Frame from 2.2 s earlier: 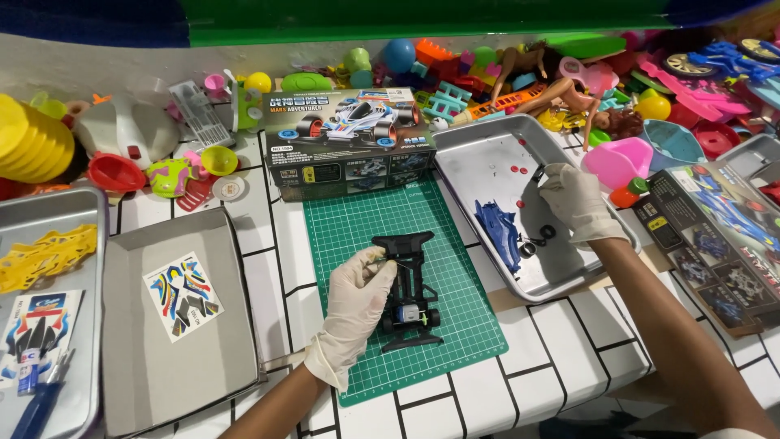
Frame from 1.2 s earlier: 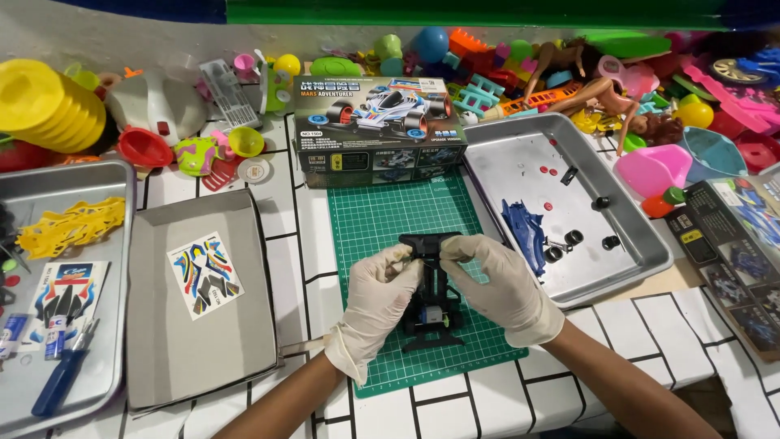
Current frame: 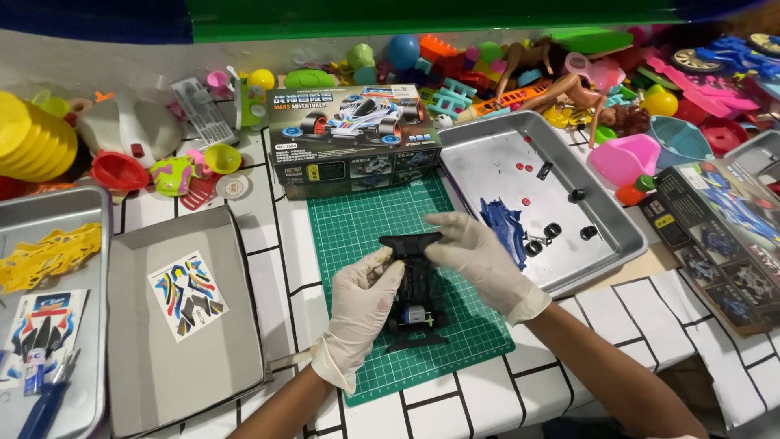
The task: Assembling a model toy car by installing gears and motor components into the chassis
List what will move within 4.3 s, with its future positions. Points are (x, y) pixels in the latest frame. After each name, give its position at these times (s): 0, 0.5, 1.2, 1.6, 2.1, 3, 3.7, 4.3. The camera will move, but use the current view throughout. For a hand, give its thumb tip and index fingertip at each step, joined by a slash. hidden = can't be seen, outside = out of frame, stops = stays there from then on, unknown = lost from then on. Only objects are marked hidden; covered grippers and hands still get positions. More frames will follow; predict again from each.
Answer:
small black gear cover: (545, 171) (519, 177) (481, 186) (453, 221) (457, 219) (422, 251) hidden hidden
right hand: (418, 253)/(427, 219) (538, 170)/(549, 167) (478, 196)/(485, 181) (457, 226)/(454, 210) (462, 228)/(453, 212) (423, 264)/(429, 234) (428, 261)/(432, 256) (456, 229)/(453, 224)

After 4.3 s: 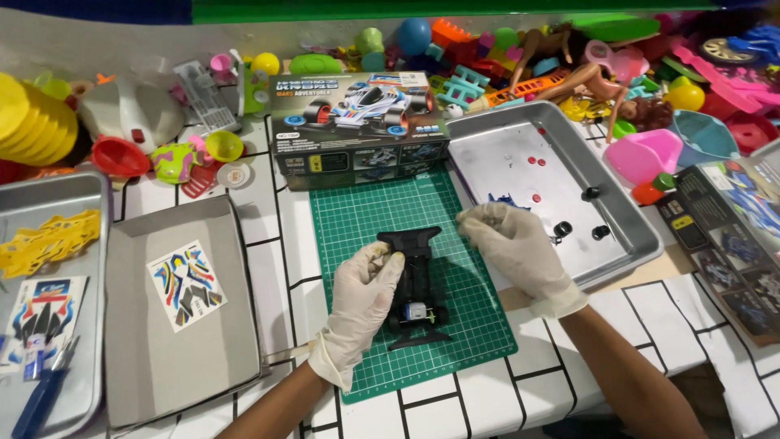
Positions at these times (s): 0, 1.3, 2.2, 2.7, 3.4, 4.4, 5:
black toy car chassis: (413, 288) (420, 274) (418, 268) (409, 275) stops
small black gear cover: hidden (443, 251) (417, 259) hidden hidden hidden hidden
black wheel hub: (601, 232) (601, 232) (601, 232) hidden hidden (574, 223) (569, 232)
left hand: (402, 255)/(399, 247) (398, 258)/(385, 262) (400, 259)/(385, 266) (405, 266)/(385, 233) (405, 268)/(376, 239) (395, 257)/(371, 249) (391, 254)/(372, 250)
right hand: (462, 226)/(460, 222) (447, 253)/(440, 248) (411, 276)/(432, 263) (541, 198)/(552, 194) (602, 223)/(598, 216) (576, 230)/(573, 214) (576, 243)/(567, 227)

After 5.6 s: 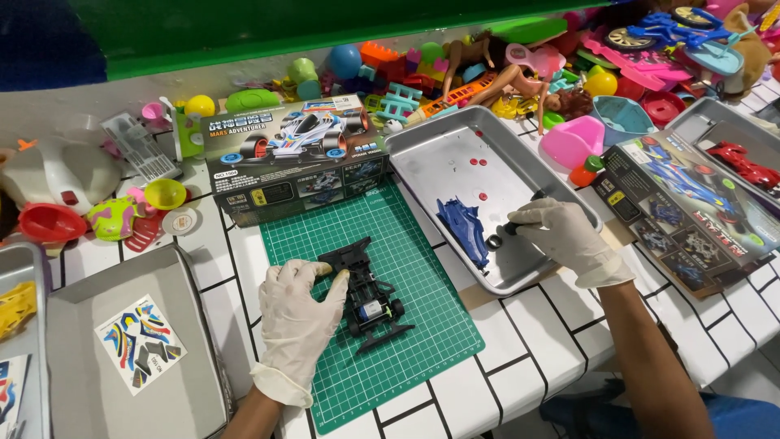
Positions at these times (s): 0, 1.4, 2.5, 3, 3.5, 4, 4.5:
black wheel hub: (513, 226) (511, 228) (494, 213) stops
black wheel hub: (539, 196) (539, 196) hidden (538, 188) (496, 237) stops
right hand: (520, 231)/(510, 219) (517, 231)/(509, 229) (490, 208)/(473, 176) (542, 192)/(544, 204) (499, 246)/(490, 229) (504, 239)/(496, 235) (503, 241)/(507, 248)

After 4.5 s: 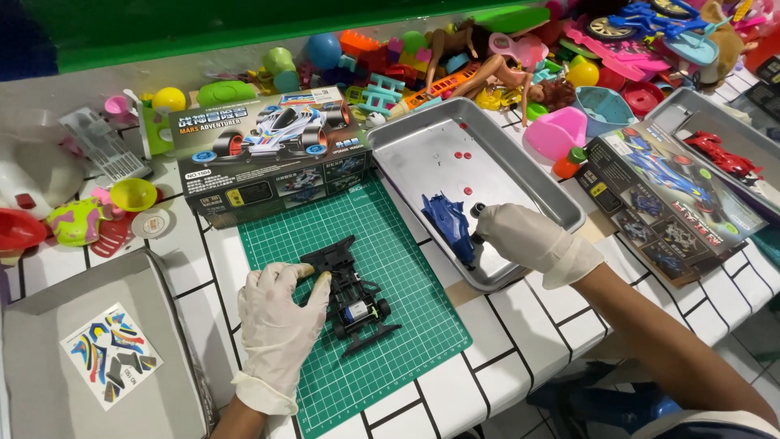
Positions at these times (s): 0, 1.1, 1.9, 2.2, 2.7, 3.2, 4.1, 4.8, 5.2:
black wheel hub: (479, 235) (480, 233) (480, 233) (480, 233) (481, 234) (480, 232) (334, 278) (343, 285) (349, 285)
black rubber tire: (477, 238) (477, 238) (477, 238) (477, 238) (479, 235) (477, 233) (330, 280) (340, 286) (347, 287)
left hand: (327, 276)/(311, 275) (326, 278)/(310, 276) (325, 276)/(309, 275) (325, 276)/(310, 274) (326, 275)/(312, 273) (326, 272)/(312, 271) (332, 291)/(335, 296) (345, 301)/(334, 280) (345, 301)/(334, 286)
right hand: (489, 235)/(493, 242) (493, 223)/(486, 222) (533, 203)/(534, 204) (519, 209)/(502, 209) (487, 237)/(482, 230) (483, 235)/(477, 229) (371, 299)/(350, 273) (371, 281)/(353, 274) (378, 278)/(358, 275)

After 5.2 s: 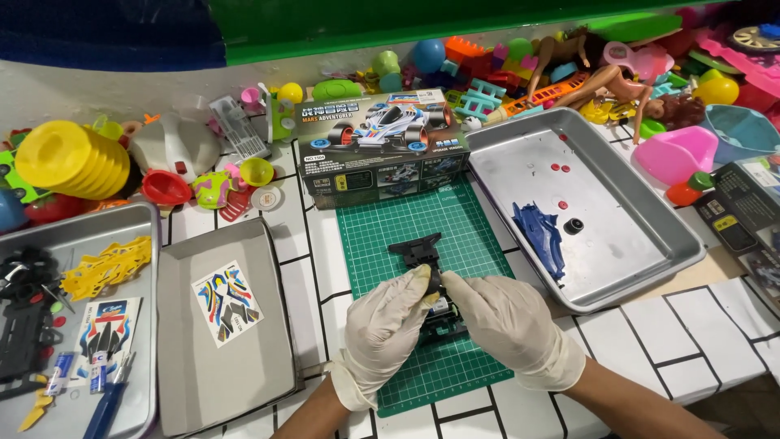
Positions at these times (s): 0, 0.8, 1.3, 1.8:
black wheel hub: (434, 280) (442, 280) (446, 294) (425, 257)
black rubber tire: (434, 280) (442, 280) (446, 294) (425, 257)
left hand: (431, 294)/(425, 277) (441, 291)/(435, 268) (456, 302)/(453, 276) (435, 269)/(419, 233)
right hand: (464, 278)/(447, 272) (459, 284)/(451, 281) (467, 292)/(455, 286) (459, 273)/(463, 239)

